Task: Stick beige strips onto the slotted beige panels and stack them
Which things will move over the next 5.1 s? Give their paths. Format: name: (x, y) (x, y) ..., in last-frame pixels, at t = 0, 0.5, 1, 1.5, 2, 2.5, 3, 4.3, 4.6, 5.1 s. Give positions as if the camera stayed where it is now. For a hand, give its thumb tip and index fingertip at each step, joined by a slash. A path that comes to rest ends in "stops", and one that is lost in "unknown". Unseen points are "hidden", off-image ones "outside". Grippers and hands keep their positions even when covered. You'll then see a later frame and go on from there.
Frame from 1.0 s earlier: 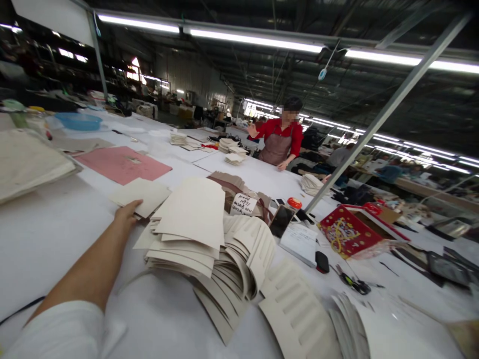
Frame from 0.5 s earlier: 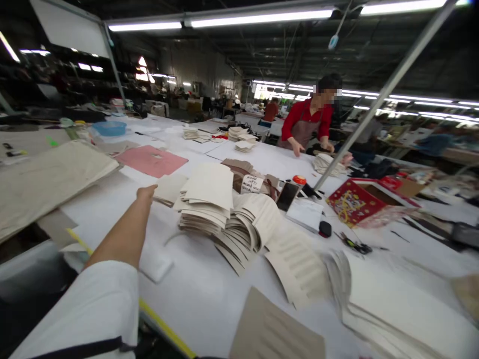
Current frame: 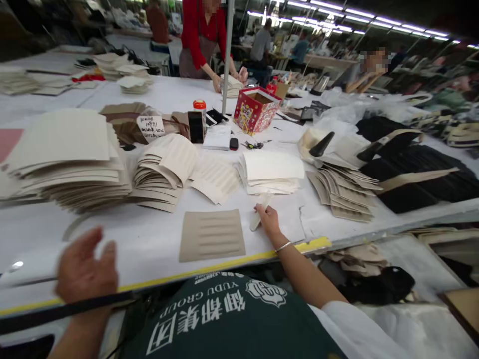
flat cream stick tool: (260, 211) (258, 216) (246, 214) (247, 192) (246, 201) (224, 203) (204, 205) (232, 212) (220, 212) (210, 222)
left hand: (121, 235)/(105, 223) (232, 236)/(230, 219) (235, 237)/(230, 219) (234, 237)/(230, 219) (204, 240)/(197, 223) (203, 242)/(195, 222) unknown
right hand: (257, 204)/(254, 210) (254, 212)/(252, 214) (241, 214)/(241, 220) (241, 200)/(243, 204) (234, 204)/(234, 203) (217, 211)/(217, 213) (201, 214)/(202, 215) (224, 220)/(223, 221) (214, 222)/(213, 223) (203, 230)/(203, 229)

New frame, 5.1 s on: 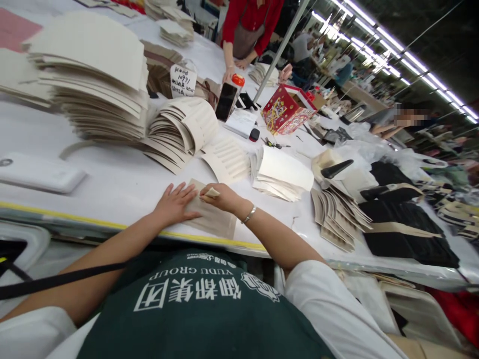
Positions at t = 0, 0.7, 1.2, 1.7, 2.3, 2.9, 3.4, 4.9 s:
flat cream stick tool: (210, 194) (223, 200) (220, 206) (209, 204) (212, 213) (214, 216) (218, 224) (215, 180)
left hand: (198, 214)/(197, 191) (199, 214)/(197, 191) (198, 215)/(197, 191) (194, 216)/(198, 190) (192, 201)/(196, 189) stops
right hand: (201, 199)/(201, 198) (213, 206)/(213, 206) (210, 212)/(209, 213) (200, 211)/(200, 211) (202, 219)/(202, 219) (208, 223)/(206, 223) (207, 231)/(206, 231) (210, 183)/(207, 184)

